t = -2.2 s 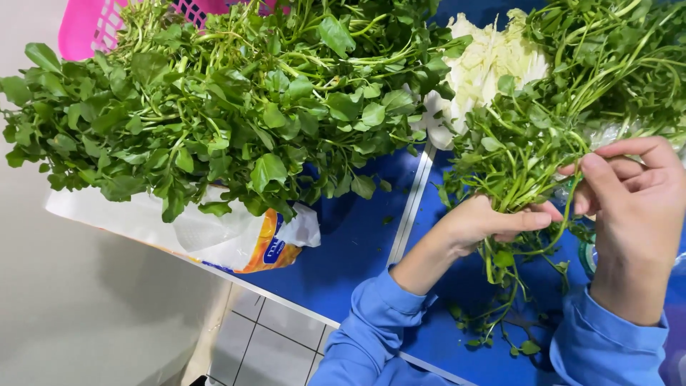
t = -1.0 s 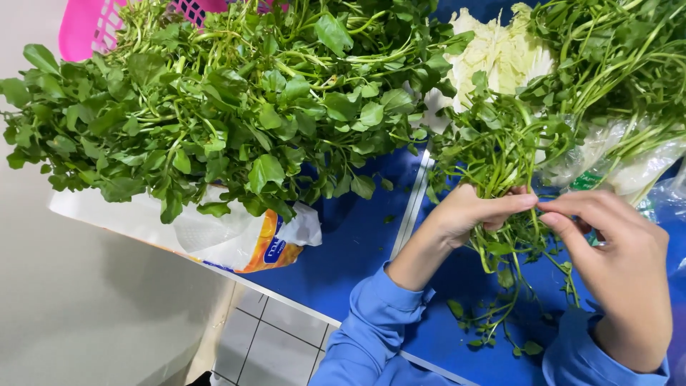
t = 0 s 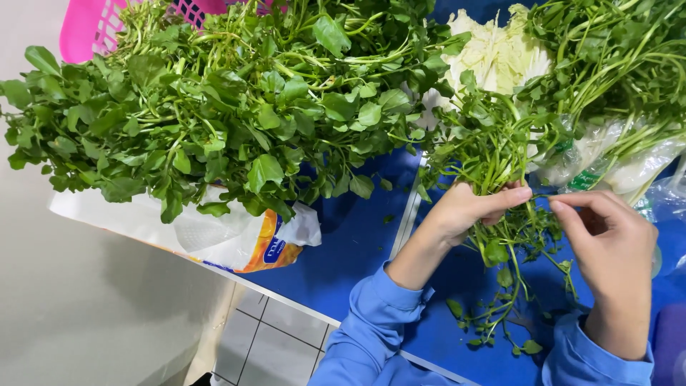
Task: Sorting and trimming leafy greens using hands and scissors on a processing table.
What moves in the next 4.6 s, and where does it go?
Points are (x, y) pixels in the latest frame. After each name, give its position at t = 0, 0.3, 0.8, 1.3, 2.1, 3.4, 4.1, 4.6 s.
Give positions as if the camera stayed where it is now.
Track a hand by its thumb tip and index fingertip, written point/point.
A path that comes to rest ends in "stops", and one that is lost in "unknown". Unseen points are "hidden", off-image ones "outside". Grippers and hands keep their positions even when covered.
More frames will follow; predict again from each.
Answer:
bunch of watercress: (493, 163) (492, 163) (500, 166) (514, 171) (486, 162) stops
left hand: (527, 194)/(524, 197) (528, 195)/(525, 199) (531, 204)/(528, 205) (538, 220)/(542, 206) (522, 187)/(519, 190) stops
right hand: (554, 202)/(554, 201) (565, 203)/(572, 193) (554, 218)/(543, 212) (546, 204)/(547, 199) (558, 229)/(569, 208) (561, 230)/(569, 231) (561, 231)/(569, 228) (576, 226)/(582, 229)

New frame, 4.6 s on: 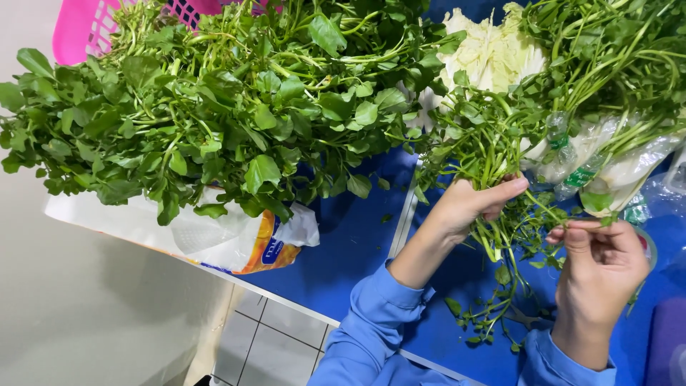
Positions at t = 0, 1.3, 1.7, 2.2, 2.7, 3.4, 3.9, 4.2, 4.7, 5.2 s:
bunch of watercress: (487, 161) (500, 161) (502, 163) (502, 164) (490, 161) (475, 150) (480, 150) (481, 152) (487, 154) (489, 152)
left hand: (524, 185)/(515, 190) (531, 181)/(528, 210) (530, 176)/(512, 209) (538, 194)/(522, 208) (525, 186)/(531, 189) (499, 164)/(510, 179) (491, 172)/(499, 188) (487, 172)/(492, 187) (496, 174)/(501, 190) (499, 174)/(499, 188)
right hand: (573, 222)/(579, 225) (552, 214)/(550, 214) (547, 194)/(538, 193) (542, 193)/(542, 214) (543, 204)/(544, 210) (559, 202)/(565, 211) (519, 220)/(516, 209) (497, 229)/(494, 218) (509, 228)/(505, 221) (524, 236)/(519, 223)

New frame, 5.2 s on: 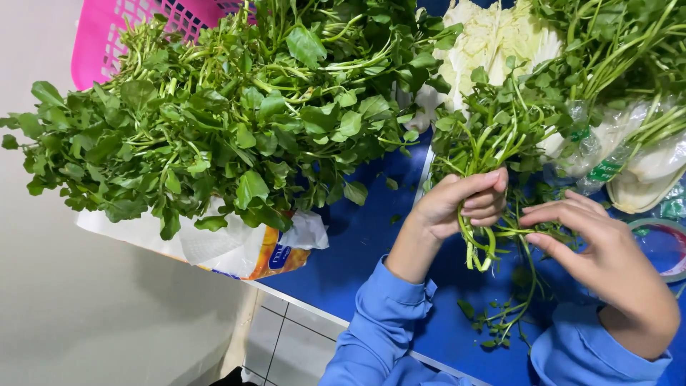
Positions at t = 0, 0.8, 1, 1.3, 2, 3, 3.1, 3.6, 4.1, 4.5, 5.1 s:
bunch of watercress: (488, 152) (483, 148) (482, 149) (482, 148) (480, 148) (475, 149) (476, 149) (483, 148) (501, 154) (505, 157) (494, 152)
left hand: (498, 175)/(498, 191) (492, 165)/(495, 179) (490, 164)/(492, 179) (490, 164)/(492, 178) (491, 163)/(494, 176) (483, 164)/(486, 177) (483, 165)/(486, 177) (494, 164)/(498, 178) (531, 182)/(543, 191) (537, 186)/(535, 200) (517, 167)/(525, 184)
right hand: (529, 240)/(524, 226) (512, 228)/(510, 210) (503, 229)/(501, 215) (506, 224)/(504, 216) (508, 218)/(510, 216) (561, 194)/(557, 183) (569, 197)/(565, 188) (591, 188)/(592, 179) (601, 197)/(611, 189) (541, 179)/(546, 175) (548, 188)/(554, 172)

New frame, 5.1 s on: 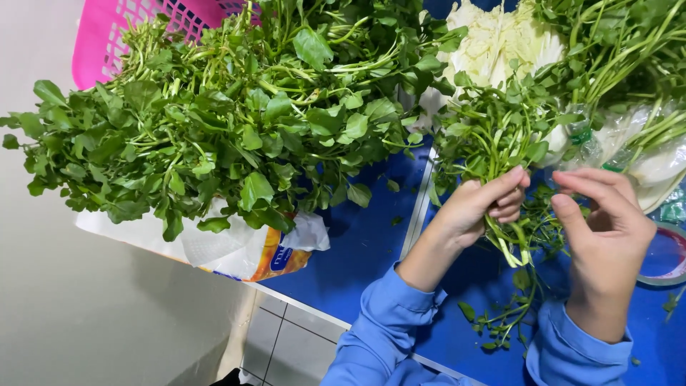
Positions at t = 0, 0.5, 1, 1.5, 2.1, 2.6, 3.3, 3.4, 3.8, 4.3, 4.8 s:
bunch of watercress: (497, 155) (497, 152) (501, 152) (484, 149) (484, 148) (484, 144) (485, 156) (484, 154) (483, 155) (483, 156) (503, 168)
black-handled scissors: hidden hidden hidden hidden hidden hidden (565, 335) (563, 334) (569, 340) (649, 356) (519, 296)
left hand: (521, 170)/(528, 188) (501, 170)/(498, 188) (497, 174)/(492, 189) (482, 162)/(477, 178) (483, 161)/(478, 178) (482, 160)/(477, 176) (491, 170)/(487, 186) (490, 169)/(485, 186) (488, 169)/(486, 186) (489, 174)/(483, 193) (498, 194)/(490, 209)
right hand: (552, 192)/(559, 176) (521, 219)/(513, 212) (513, 236)/(505, 231) (528, 214)/(522, 210) (516, 221)/(507, 211) (519, 223)/(512, 211) (568, 357)/(572, 327) (571, 363)/(568, 329) (575, 368)/(582, 328) (604, 375)/(654, 325) (524, 279)/(494, 305)

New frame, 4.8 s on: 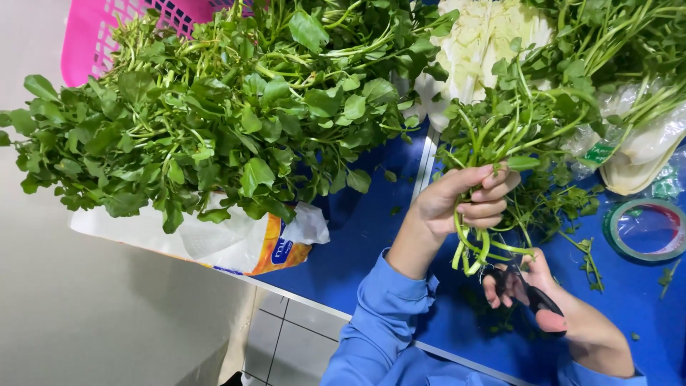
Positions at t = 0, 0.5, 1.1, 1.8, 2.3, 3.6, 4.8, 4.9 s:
bunch of watercress: (495, 145) (496, 145) (494, 143) (494, 148) (500, 146) (477, 143) stops
black-handled scissors: (517, 279) (517, 272) (517, 266) (607, 288) (611, 291) (555, 279) (574, 257) (577, 258)
left hand: (491, 171)/(484, 186) (496, 171)/(488, 187) (494, 166)/(490, 181) (527, 183)/(519, 196) (533, 184)/(533, 170) (499, 158)/(514, 170) stops
right hand: (521, 262)/(492, 289) (531, 295)/(515, 265) (509, 287)/(522, 252) (582, 290)/(620, 281) (584, 293)/(627, 288) (541, 296)/(568, 262) (549, 275)/(581, 232) (547, 276)/(592, 233)

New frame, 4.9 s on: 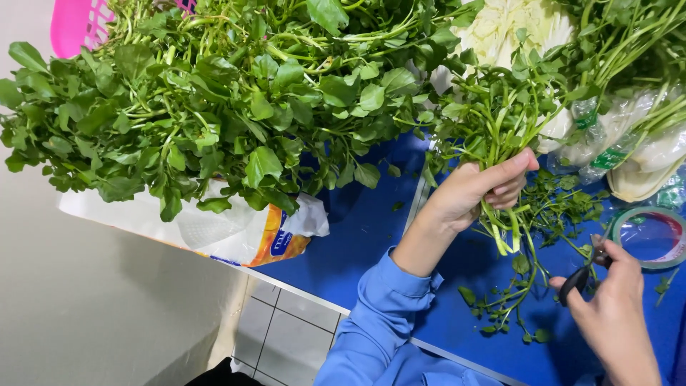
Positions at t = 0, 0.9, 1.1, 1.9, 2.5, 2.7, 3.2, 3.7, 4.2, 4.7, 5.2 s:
bunch of watercress: (499, 142) (501, 139) (494, 133) (489, 129) (489, 128) (488, 128) (488, 127) (489, 129) (497, 136) stops
black-handled scissors: (587, 266) (563, 255) (518, 266) (512, 264) (536, 252) (526, 256) (528, 255) (553, 256) (580, 250) (579, 264) (574, 257)
left hand: (528, 161)/(537, 175) (511, 163)/(516, 177) (503, 153)/(508, 163) (490, 140)/(494, 152) (490, 141)/(495, 151) (490, 141)/(494, 150) (490, 141)/(495, 150) (493, 141)/(499, 150) (518, 152)/(524, 166) (531, 157)/(542, 173) (525, 153)/(535, 168)
right hand: (555, 282)/(605, 241) (548, 273)/(545, 236) (503, 271)/(515, 244) (499, 262)/(501, 240) (521, 262)/(528, 236) (515, 264)/(521, 237) (524, 263)/(521, 233) (565, 264)/(537, 227) (562, 260)/(595, 216) (559, 259)/(624, 231) (549, 269)/(621, 228)

